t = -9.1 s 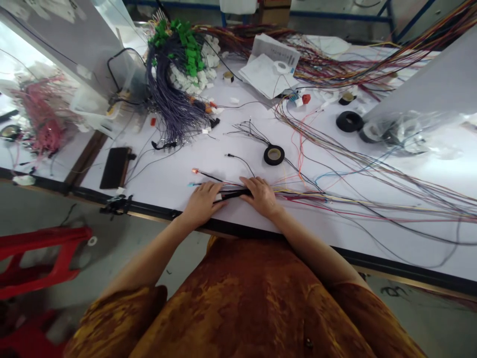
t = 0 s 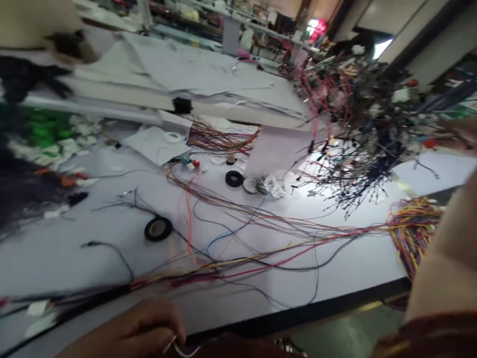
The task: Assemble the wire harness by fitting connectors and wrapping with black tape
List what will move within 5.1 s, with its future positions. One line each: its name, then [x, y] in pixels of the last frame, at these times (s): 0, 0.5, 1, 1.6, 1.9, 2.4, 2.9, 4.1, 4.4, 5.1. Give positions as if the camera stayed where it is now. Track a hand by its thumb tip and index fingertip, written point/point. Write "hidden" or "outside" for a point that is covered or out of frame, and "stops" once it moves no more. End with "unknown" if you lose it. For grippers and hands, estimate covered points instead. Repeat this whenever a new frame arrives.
multicolored wire harness with black-taped branches: [134, 284] [134, 284] [134, 284] [134, 284] [170, 279] [175, 276] [166, 278] [180, 277] [179, 275] [131, 288]
black tape roll with tan core: [158, 230] [158, 230] [158, 230] [158, 230] [158, 230] [158, 230] [157, 228] [167, 186] stops
white connector with short thin wires: hidden outside outside [126, 330] [150, 311] [155, 300] [159, 292] [166, 293] [167, 289] [76, 301]

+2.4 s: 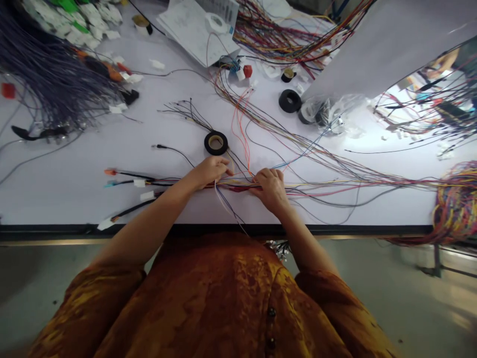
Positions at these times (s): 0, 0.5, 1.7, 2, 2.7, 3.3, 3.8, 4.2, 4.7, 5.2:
multicolored wire harness with black-taped branches: [235, 186] [227, 186] [240, 188] [238, 187] [207, 186] stops
black tape roll with tan core: [216, 143] [215, 144] [220, 99] stops
white connector with short thin wires: [222, 199] [225, 195] [234, 195] [234, 192] [175, 183] [157, 206] [131, 199] [143, 202] [150, 211] [151, 207]
left hand: [226, 171]/[231, 164] [226, 172]/[234, 174] [234, 174]/[241, 171] [239, 171]/[247, 167] [156, 137]/[161, 130] [154, 174]/[167, 169] [111, 190]/[126, 187] [117, 195]/[130, 195] [133, 203]/[137, 202] [130, 202]/[133, 202]
right hand: [250, 186]/[252, 183] [219, 152]/[217, 147] [258, 170]/[255, 172] [257, 171]/[257, 173] [259, 169]/[257, 167] [107, 165]/[123, 171] [121, 181]/[129, 183] [136, 202]/[146, 207] [145, 204]/[150, 211] [157, 209]/[160, 208]

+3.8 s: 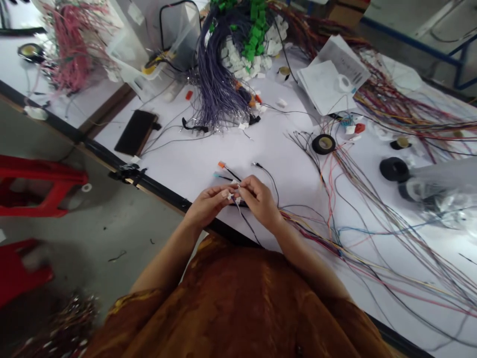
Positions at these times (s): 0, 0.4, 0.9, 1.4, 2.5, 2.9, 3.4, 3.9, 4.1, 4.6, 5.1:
white connector with short thin wires: [238, 204] [243, 210] [244, 220] [244, 216] [255, 193] [241, 189] [248, 183] [249, 191] [249, 192] [241, 193] [229, 190]
left hand: [231, 192]/[234, 191] [233, 198]/[234, 198] [239, 209]/[237, 207] [235, 205]/[233, 205] [232, 200]/[227, 198] [231, 189]/[224, 187] [228, 184]/[220, 179] [229, 196]/[222, 191] [227, 201]/[221, 195] [215, 185]/[213, 180] [215, 182]/[216, 181]
right hand: [240, 188]/[242, 191] [240, 208]/[240, 214] [243, 212]/[242, 219] [248, 221]/[249, 220] [340, 168]/[335, 165] [262, 196]/[255, 194] [267, 201]/[270, 176] [274, 203]/[274, 192] [288, 174]/[282, 182] [338, 201]/[336, 206] [376, 217]/[386, 209]

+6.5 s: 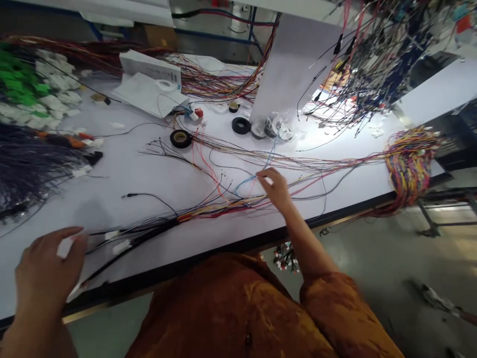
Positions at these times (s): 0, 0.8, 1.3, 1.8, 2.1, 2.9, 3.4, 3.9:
black tape roll with tan core: [180, 138] [180, 140] [145, 135] stops
long thin dark wire: [227, 167] [226, 152] [230, 146] [287, 101] [274, 111] [209, 161] [189, 154] [183, 158]
left hand: [92, 236]/[95, 223] [186, 146]/[186, 139] [196, 148]/[196, 145] [215, 155]/[218, 154] [234, 151]/[237, 156] [158, 89]/[170, 118] [49, 103]/[66, 113] [40, 135]/[73, 148]
right hand: [259, 177]/[255, 178] [228, 147]/[225, 151] [235, 146]/[230, 145] [288, 113]/[281, 117] [277, 123]/[273, 127] [238, 187]/[235, 197] [246, 173]/[242, 175] [239, 163]/[246, 167]

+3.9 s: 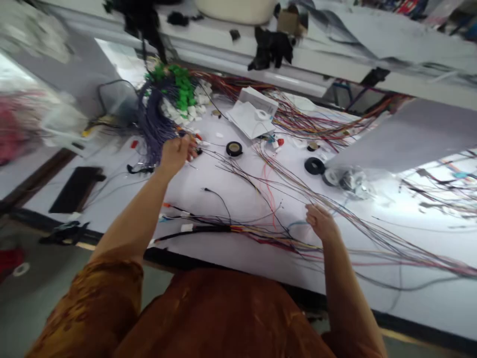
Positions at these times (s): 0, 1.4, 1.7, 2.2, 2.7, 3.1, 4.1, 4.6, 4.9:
long thin dark wire: [257, 179] [178, 206] [175, 203] [172, 212] [172, 216] [176, 218] [175, 218] hidden hidden
left hand: [187, 135]/[197, 147] [159, 223]/[162, 213] [160, 220]/[162, 216] [149, 216]/[152, 213] [153, 216]/[156, 212] [159, 222]/[159, 218] [154, 213]/[160, 211] [155, 220]/[156, 216] [149, 215]/[156, 213]
right hand: [307, 205]/[310, 211] [170, 208]/[173, 209] [168, 205]/[166, 206] [160, 214]/[160, 215] [161, 217]/[165, 223] [167, 219]/[167, 225] [172, 220]/[171, 223] [232, 152]/[230, 149] [238, 138]/[242, 136]

